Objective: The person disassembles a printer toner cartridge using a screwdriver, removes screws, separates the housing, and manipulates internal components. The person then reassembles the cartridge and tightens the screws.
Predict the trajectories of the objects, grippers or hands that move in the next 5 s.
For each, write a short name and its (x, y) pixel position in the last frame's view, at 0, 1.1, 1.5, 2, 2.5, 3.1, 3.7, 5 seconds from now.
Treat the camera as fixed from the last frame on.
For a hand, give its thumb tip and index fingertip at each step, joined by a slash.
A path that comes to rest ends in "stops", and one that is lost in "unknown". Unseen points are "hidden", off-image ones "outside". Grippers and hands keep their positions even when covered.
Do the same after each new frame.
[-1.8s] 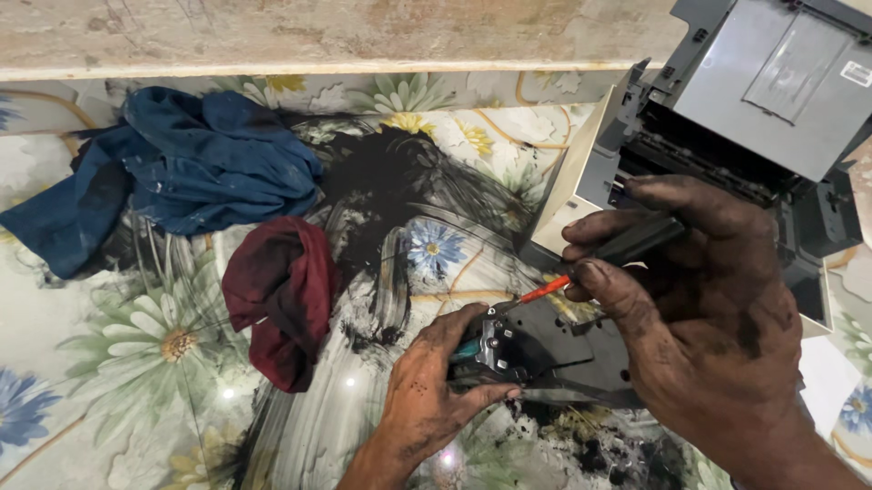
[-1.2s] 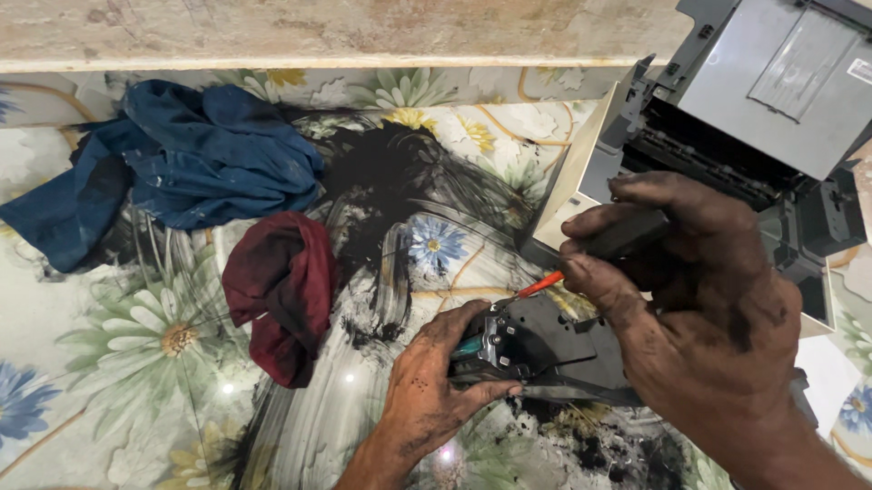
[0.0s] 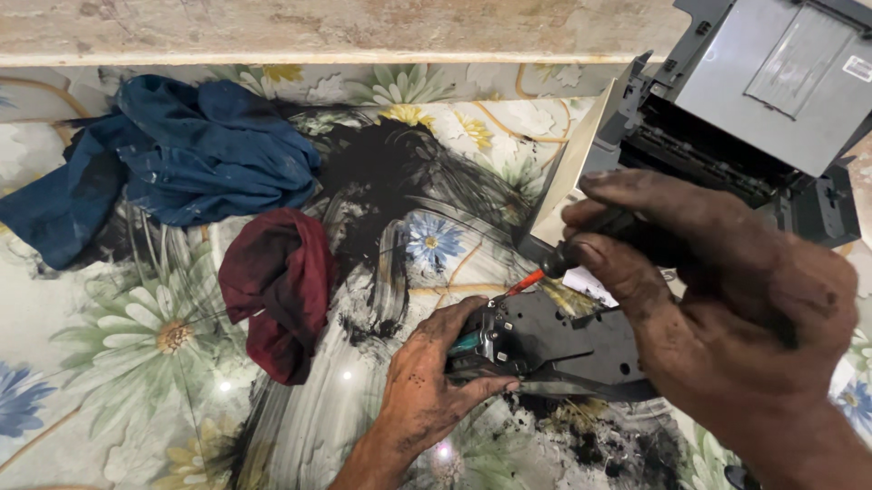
screwdriver with black handle and red shaft: (567, 259) (577, 263) (571, 266) (566, 267) (556, 269) (555, 257) (535, 266) (542, 267)
right hand: (588, 247)/(602, 184) (618, 233)/(630, 209) (605, 238)/(616, 210) (595, 245)/(605, 214) (584, 246)/(586, 218) (585, 239)/(588, 198) (542, 256)/(555, 234) (529, 238)/(555, 195)

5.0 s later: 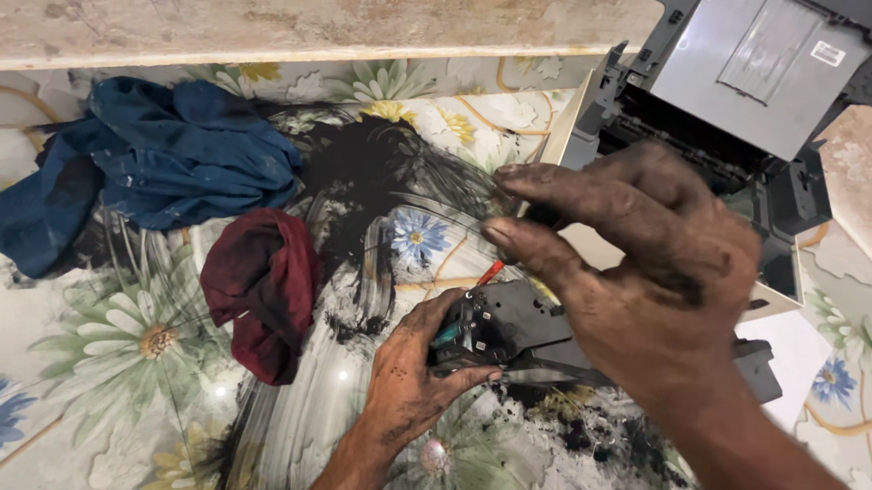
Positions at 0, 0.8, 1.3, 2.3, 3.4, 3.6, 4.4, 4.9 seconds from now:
black toner cartridge: (559, 340) (552, 338) (560, 338) (561, 336) (553, 335) (552, 336) (586, 341) (600, 347)
screwdriver with black handle and red shaft: (510, 253) (503, 242) (514, 235) (513, 237) (508, 246) (508, 241) hidden hidden
left hand: (499, 379)/(458, 288) (498, 378)/(456, 286) (499, 377)/(457, 288) (496, 378)/(455, 287) (497, 378)/(456, 287) (498, 379)/(454, 287) (491, 380)/(444, 293) (489, 380)/(435, 302)
right hand: (496, 224)/(519, 181) (507, 239)/(519, 185) (532, 213)/(541, 172) (535, 211)/(538, 174) (532, 226)/(543, 200) (528, 213)/(534, 170) (775, 308)/(820, 271) (673, 407)/(730, 337)

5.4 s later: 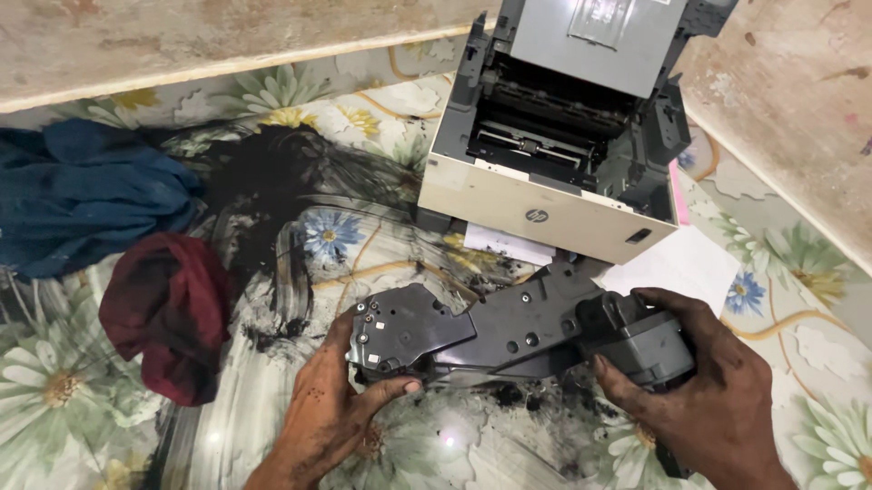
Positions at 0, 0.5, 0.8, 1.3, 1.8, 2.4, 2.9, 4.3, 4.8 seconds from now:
black toner cartridge: (518, 331) (533, 350) (533, 348) (546, 346) stops
left hand: (415, 384)/(354, 309) (437, 400)/(373, 325) (442, 400)/(380, 314) (475, 400)/(436, 295) (494, 393)/(445, 291) (489, 405)/(456, 296) (466, 396)/(463, 292) (459, 384)/(435, 299) (459, 380)/(439, 296)
right hand: (598, 362)/(645, 295) (611, 385)/(655, 319) (614, 377)/(654, 306) (616, 373)/(646, 305) (619, 377)/(645, 311) (610, 376)/(647, 313) (613, 376)/(650, 315) (612, 370)/(649, 306) (613, 366)/(645, 308)

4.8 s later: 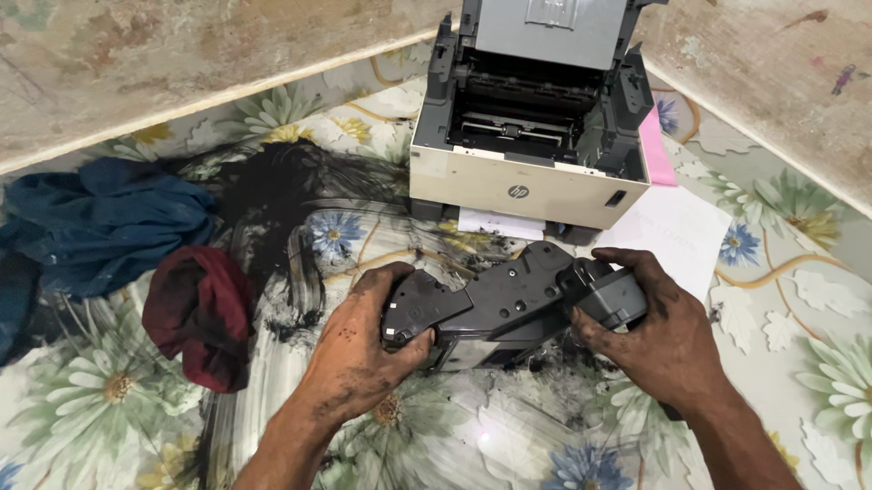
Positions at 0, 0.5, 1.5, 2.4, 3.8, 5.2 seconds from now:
black toner cartridge: (510, 302) (510, 299) (500, 306) (505, 309) (489, 282) (414, 259)
screwdriver with black handle and red shaft: hidden hidden (626, 413) (555, 401) stops
left hand: (430, 338)/(408, 267) (432, 337)/(412, 267) (434, 325)/(416, 269) (447, 356)/(420, 276) (441, 326)/(401, 262) (381, 302)/(330, 261)
right hand: (572, 315)/(599, 261) (572, 316)/(599, 260) (641, 361)/(629, 352) (559, 381)/(566, 361) (556, 354)/(557, 339) (484, 378)/(478, 366)

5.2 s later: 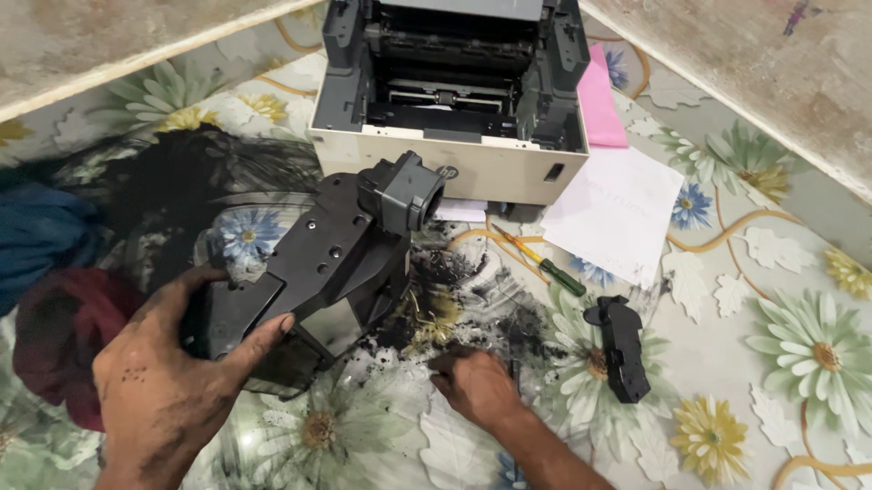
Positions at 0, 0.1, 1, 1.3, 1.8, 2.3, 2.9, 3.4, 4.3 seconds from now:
black toner cartridge: (324, 269) (321, 267) (320, 265) (324, 261) (324, 256) (320, 251) (325, 251) (312, 247) (305, 251)
small metal screw: hidden hidden hidden hidden hidden hidden (462, 211) (284, 283) (251, 305)
left hand: (285, 328)/(218, 285) (283, 324)/(215, 280) (282, 323)/(214, 280) (280, 323)/(216, 279) (277, 322)/(205, 275) (276, 320)/(202, 268) (282, 333)/(213, 266) (277, 342)/(204, 284) (293, 356)/(211, 297)
right hand: (435, 379)/(430, 366) (436, 381)/(432, 372) (460, 336)/(461, 323) (471, 296)/(474, 286) (426, 262)/(438, 253) (438, 266)/(444, 267) (467, 209)/(470, 194) (294, 292)/(287, 270) (272, 308)/(264, 293)

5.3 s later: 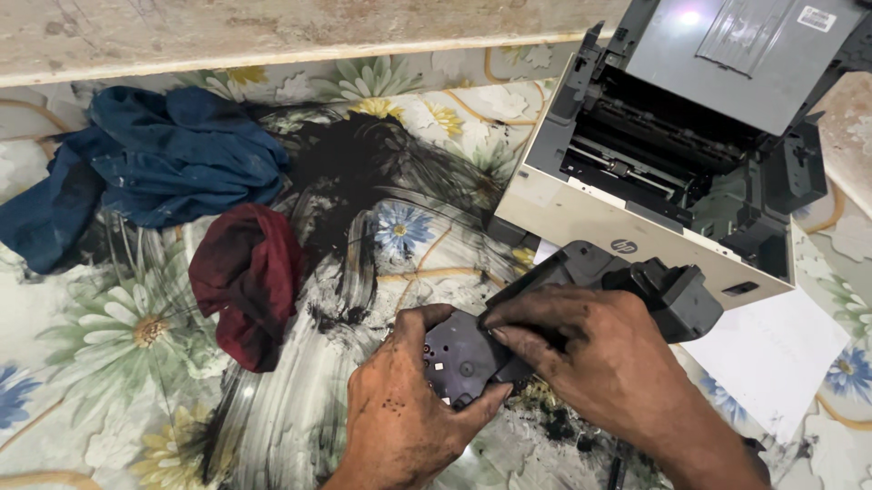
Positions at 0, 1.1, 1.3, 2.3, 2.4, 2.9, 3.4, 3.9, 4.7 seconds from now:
black toner cartridge: (548, 293) (525, 326) (531, 321) (538, 310) (539, 310) (523, 332) (475, 357) (482, 352) (550, 295)
left hand: (504, 392)/(445, 306) (500, 395)/(442, 305) (499, 394)/(443, 305) (496, 392)/(436, 310) (499, 396)/(438, 310) (498, 398)/(436, 314) (498, 399)/(439, 311) (490, 402)/(435, 311) (470, 386)/(447, 305)
right hand: (505, 344)/(502, 318) (502, 346)/(493, 316) (495, 347)/(490, 314) (506, 360)/(491, 324) (498, 355)/(491, 320) (498, 350)/(491, 324) (506, 347)/(507, 335) (528, 334)/(515, 326) (534, 352)/(526, 325)

